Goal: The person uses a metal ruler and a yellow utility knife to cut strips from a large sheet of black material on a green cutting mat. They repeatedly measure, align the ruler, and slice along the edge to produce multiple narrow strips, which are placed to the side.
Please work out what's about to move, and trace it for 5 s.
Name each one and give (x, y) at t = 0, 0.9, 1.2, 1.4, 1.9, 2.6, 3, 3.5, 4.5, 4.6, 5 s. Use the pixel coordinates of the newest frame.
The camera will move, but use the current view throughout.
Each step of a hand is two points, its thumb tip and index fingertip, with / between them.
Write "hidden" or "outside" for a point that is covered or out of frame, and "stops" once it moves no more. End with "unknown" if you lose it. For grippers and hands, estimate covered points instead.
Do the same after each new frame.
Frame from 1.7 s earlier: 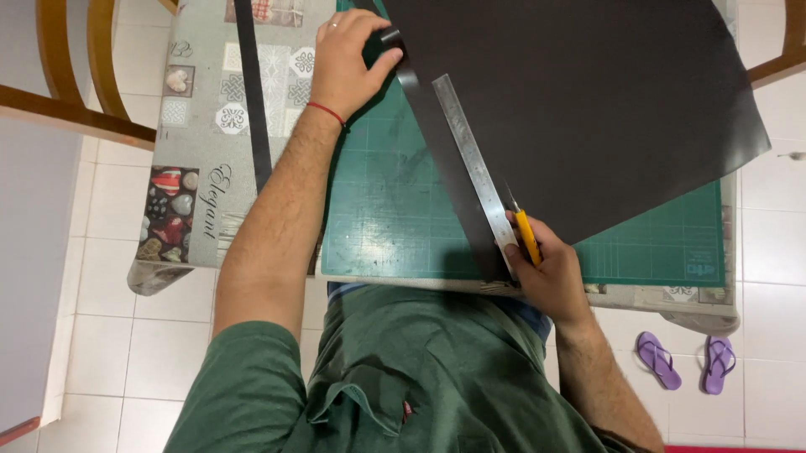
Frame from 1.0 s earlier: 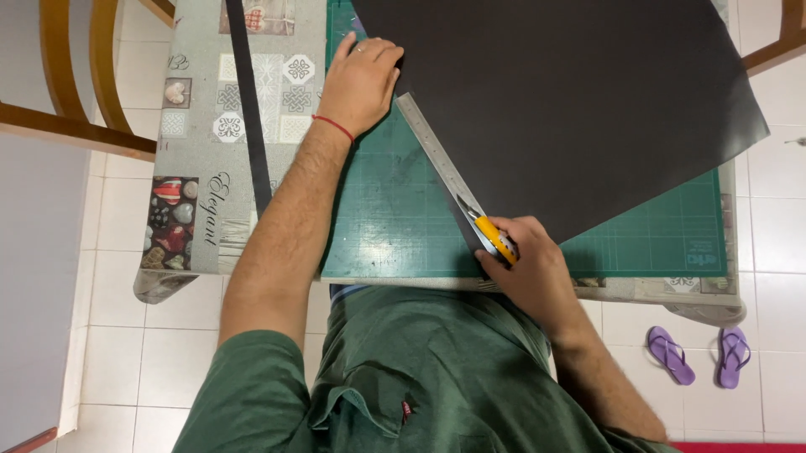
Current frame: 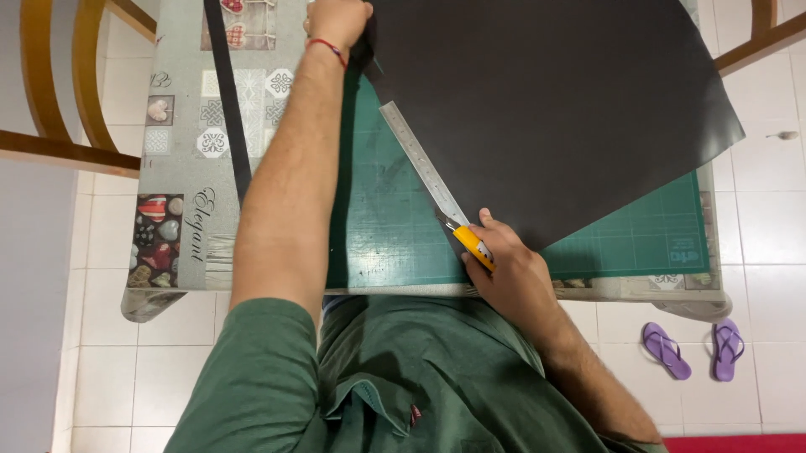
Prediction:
metal ruler: (426, 171) (429, 170) (431, 171) (432, 170) (437, 167) (439, 182) (441, 184) (447, 193) stops
yellow utility knife: (470, 243) (461, 239) (457, 239) (458, 238) (471, 240) (503, 255) (505, 232) (513, 215) (524, 201) stops
large black sheet: (554, 103) (554, 103) (554, 103) (554, 103) (561, 109) (562, 127) (562, 127) (563, 125) (553, 125) stops
left hand: (366, 12)/outside (394, 108)/(397, 55) (396, 104)/(398, 56) (397, 102)/(397, 55) (401, 96)/(402, 56) (401, 95)/(403, 59) (400, 96)/(402, 62) (455, 173)/(407, 98) (453, 194)/(404, 94) stops
right hand: (470, 257)/(474, 226) (465, 258)/(471, 227) (463, 257)/(468, 226) (463, 255)/(470, 224) (469, 253)/(480, 227) (495, 270)/(499, 251) (497, 254)/(509, 228) (496, 241)/(521, 204) (487, 267)/(488, 256) stops

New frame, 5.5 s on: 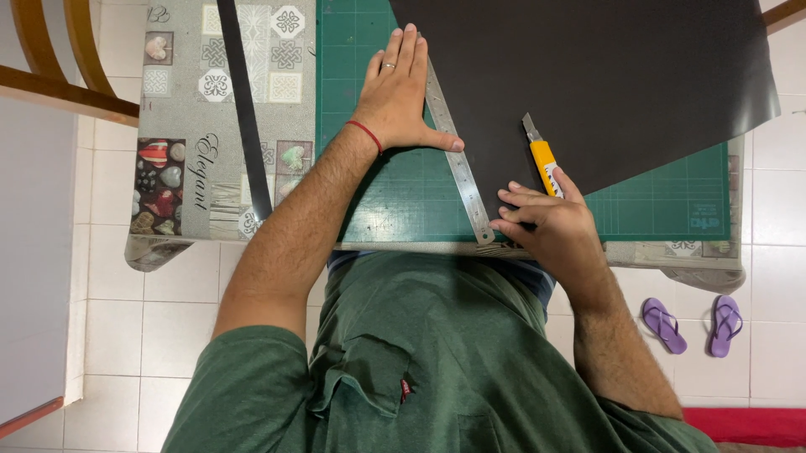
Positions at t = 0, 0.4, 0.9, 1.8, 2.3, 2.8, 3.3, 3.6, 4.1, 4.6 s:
metal ruler: (455, 148) (455, 149) (451, 138) (452, 131) stops
yellow utility knife: (543, 157) (541, 158) (530, 152) (446, 52) (434, 47) (442, 71) (466, 140) (481, 176) (507, 247) (536, 217)
left hand: (465, 151)/(420, 39) (464, 151)/(420, 39) (465, 159)/(427, 73) (466, 176)/(426, 62) (465, 176)/(428, 61) (465, 178)/(428, 62) (463, 180)/(425, 64) stops
right hand: (494, 229)/(502, 218) (494, 229)/(501, 216) (528, 170)/(542, 137) (453, 57)/(446, 34) (447, 58)/(436, 56) (459, 82)/(458, 100) (480, 155)/(470, 150) (496, 197)/(488, 167) (525, 280)/(511, 242) (533, 247)/(537, 191)

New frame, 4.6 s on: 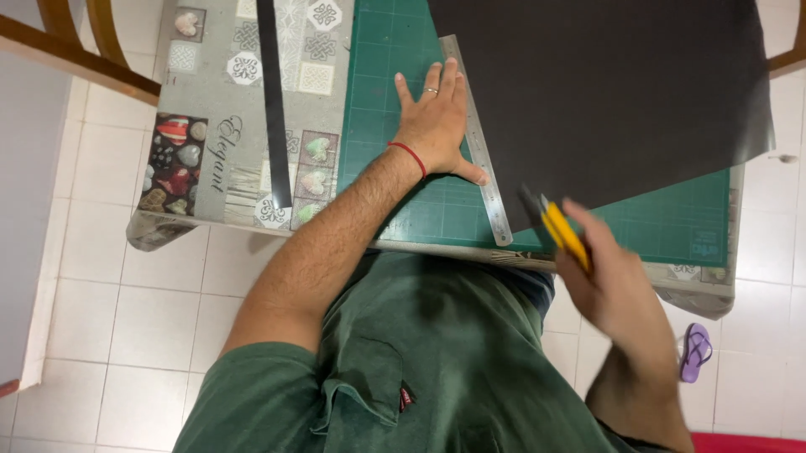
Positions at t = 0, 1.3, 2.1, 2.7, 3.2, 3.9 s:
metal ruler: (476, 141) (476, 142) (477, 142) (477, 140) (476, 143) (446, 150)
yellow utility knife: (563, 232) (472, 64) (499, 151) (521, 236) (541, 270) (571, 179)
large black sheet: (604, 92) (604, 92) (604, 92) (604, 92) (604, 92) (614, 79)
left hand: (485, 190)/(458, 76) (488, 188)/(460, 74) (487, 189)/(458, 74) (486, 188)/(457, 73) (484, 188)/(456, 73) (459, 194)/(427, 87)
right hand: (558, 260)/(565, 206) (482, 88)/(476, 53) (511, 179)/(501, 140) (535, 276)/(530, 231) (555, 309)/(553, 250) (560, 198)/(582, 182)

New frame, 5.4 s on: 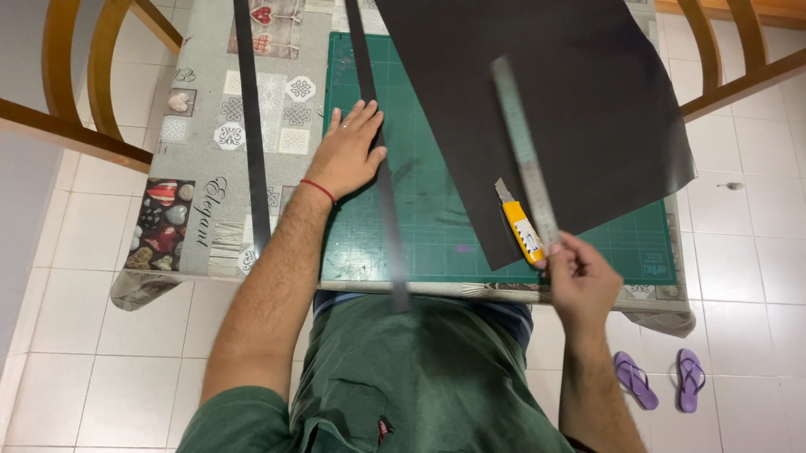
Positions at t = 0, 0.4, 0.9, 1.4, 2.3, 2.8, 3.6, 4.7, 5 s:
metal ruler: (528, 159) (548, 155) (544, 154) (542, 151) (540, 154) (538, 138) (548, 171) (560, 224) (509, 194)
yellow utility knife: (520, 226) (520, 226) (520, 226) (520, 226) (520, 226) (514, 217) (561, 225) (613, 297) (570, 257)
large black sheet: (544, 111) (544, 111) (544, 111) (544, 111) (544, 111) (544, 111) (538, 130) (538, 168) (542, 171)
narrow black strip: (251, 111) (251, 111) (251, 111) (241, 116) (200, 113) (188, 117) stops
narrow black strip: (375, 138) (322, 142) (271, 120) (264, 119) (216, 112) (215, 120) stops
left hand: (385, 147)/(381, 115) (325, 147)/(338, 113) (272, 118)/(284, 72) (296, 118)/(267, 89) (252, 111)/(226, 75) (422, 153)/(414, 111) (481, 252)/(485, 203) (429, 177)/(390, 110) (442, 178)/(410, 131)
right hand: (553, 248)/(557, 235) (579, 231)/(583, 219) (572, 232)/(576, 219) (568, 232)/(572, 219) (565, 232)/(569, 218) (518, 224)/(541, 200) (547, 237)/(573, 222) (597, 304)/(610, 317) (544, 267)/(550, 259)

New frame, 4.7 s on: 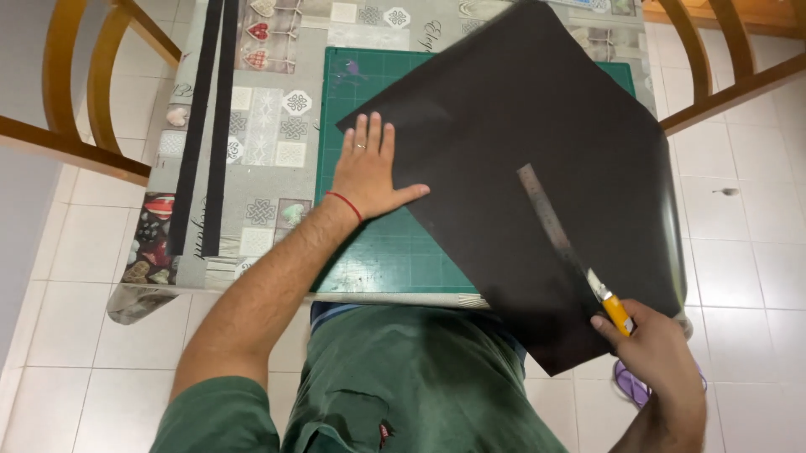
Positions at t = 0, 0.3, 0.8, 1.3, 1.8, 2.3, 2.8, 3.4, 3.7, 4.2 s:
metal ruler: (558, 234) (507, 205) (430, 187) (420, 192) (418, 193) stops
yellow utility knife: (613, 307) (569, 268) (494, 213) (478, 222) (474, 225) (471, 226) (472, 225) (490, 229) stops
left hand: (427, 189)/(388, 124) (441, 190)/(407, 144) (396, 171)/(381, 145) (400, 170)/(370, 146) (401, 174)/(373, 146) (401, 173)/(372, 144) (400, 173)/(371, 144) (426, 203)/(369, 152) stops
right hand: (597, 314)/(611, 327) (543, 278)/(549, 269) (472, 232)/(469, 211) (462, 236)/(456, 214) (456, 239)/(452, 220) (454, 240)/(450, 225) (455, 243)/(452, 229) (469, 250)/(478, 245) stops

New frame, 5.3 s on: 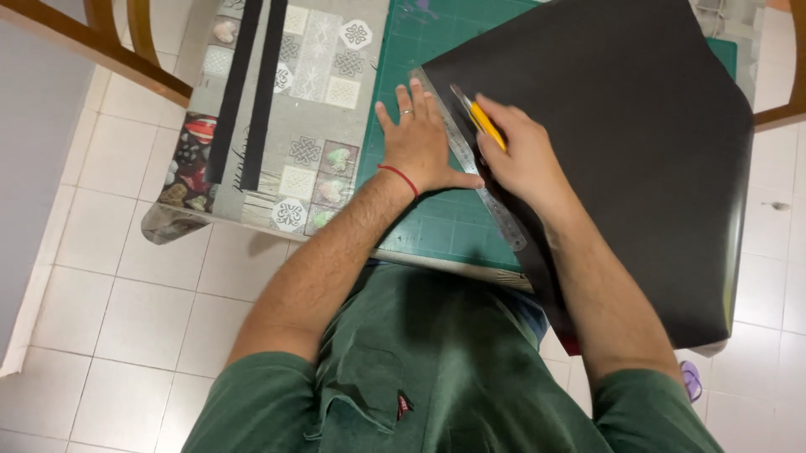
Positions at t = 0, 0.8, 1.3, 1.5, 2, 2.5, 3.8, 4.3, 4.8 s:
yellow utility knife: (484, 121) (439, 85) (451, 112) (466, 137) (501, 195) (533, 251) (441, 85) stops
right hand: (484, 136)/(478, 99) (454, 97)/(439, 69) (472, 126)/(450, 105) (487, 153)/(463, 129) (519, 218)/(504, 181) (551, 280)/(536, 242) (453, 103)/(443, 66) stops

